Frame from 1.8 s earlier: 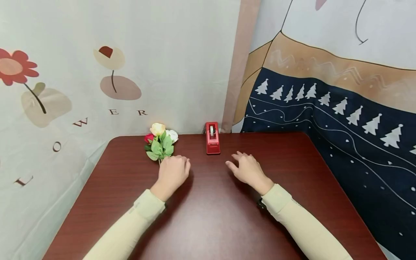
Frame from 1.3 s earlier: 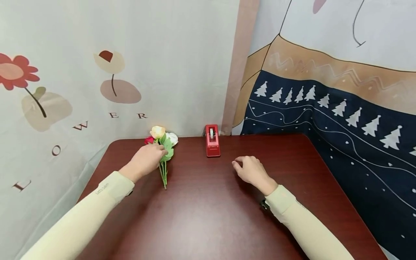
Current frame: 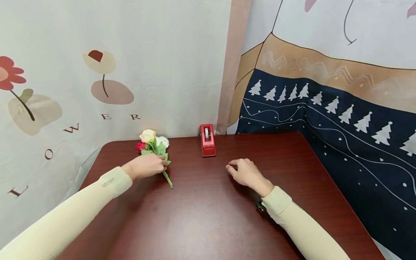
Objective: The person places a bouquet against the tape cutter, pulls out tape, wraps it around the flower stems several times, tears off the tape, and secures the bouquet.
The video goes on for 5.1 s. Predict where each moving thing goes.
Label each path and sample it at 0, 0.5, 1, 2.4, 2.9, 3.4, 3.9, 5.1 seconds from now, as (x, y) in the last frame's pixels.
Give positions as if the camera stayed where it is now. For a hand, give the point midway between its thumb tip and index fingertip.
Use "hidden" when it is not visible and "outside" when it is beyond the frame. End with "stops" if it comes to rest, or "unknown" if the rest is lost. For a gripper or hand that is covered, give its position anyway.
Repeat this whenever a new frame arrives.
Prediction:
bouquet of artificial roses: (155, 152) (157, 152) (177, 161) (186, 173) stops
strip of clear tape: hidden hidden hidden hidden hidden hidden (206, 138) (210, 155)
left hand: (155, 168) (168, 165) (195, 166) (197, 149) stops
right hand: (222, 167) (222, 165) (223, 162) (210, 145) (205, 144) (205, 144) (203, 140) (206, 167)

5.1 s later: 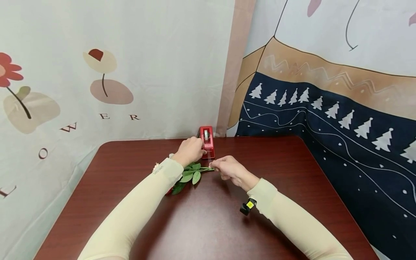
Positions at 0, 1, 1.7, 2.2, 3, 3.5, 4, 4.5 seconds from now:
bouquet of artificial roses: (185, 176) (178, 169) (177, 168) (176, 170) stops
strip of clear tape: (209, 157) (209, 161) (210, 165) (208, 167) (209, 164) stops
left hand: (197, 153) (197, 171) (195, 173) (195, 175) (199, 174) stops
right hand: (206, 170) (205, 178) (206, 179) (204, 182) (204, 178) (202, 178) (203, 174) (203, 171)

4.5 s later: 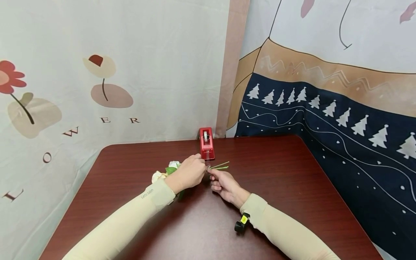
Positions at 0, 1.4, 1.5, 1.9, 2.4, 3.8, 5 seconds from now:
bouquet of artificial roses: (177, 173) (177, 168) (177, 167) (176, 163) (178, 161) (179, 168) (178, 160)
left hand: (197, 173) (199, 169) (198, 168) (198, 167) (199, 168) (201, 173) (198, 163)
right hand: (202, 172) (209, 160) (209, 163) (206, 170) (207, 172) (208, 169) (206, 167)

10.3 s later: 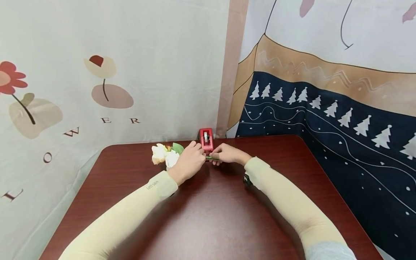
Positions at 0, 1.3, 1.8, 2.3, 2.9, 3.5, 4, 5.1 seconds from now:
bouquet of artificial roses: (177, 155) (177, 155) (177, 158) (176, 156) (176, 155) (177, 157) (175, 166) (175, 159)
left hand: (196, 157) (198, 160) (202, 160) (201, 160) (198, 160) (198, 161) (198, 169) (195, 163)

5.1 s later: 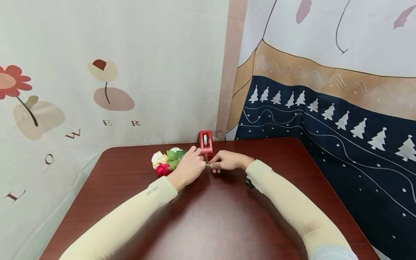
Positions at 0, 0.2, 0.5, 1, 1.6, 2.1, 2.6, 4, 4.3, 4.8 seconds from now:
right hand: (205, 168) (205, 167) (204, 166) (205, 166) (204, 162) (204, 157) (202, 157) stops

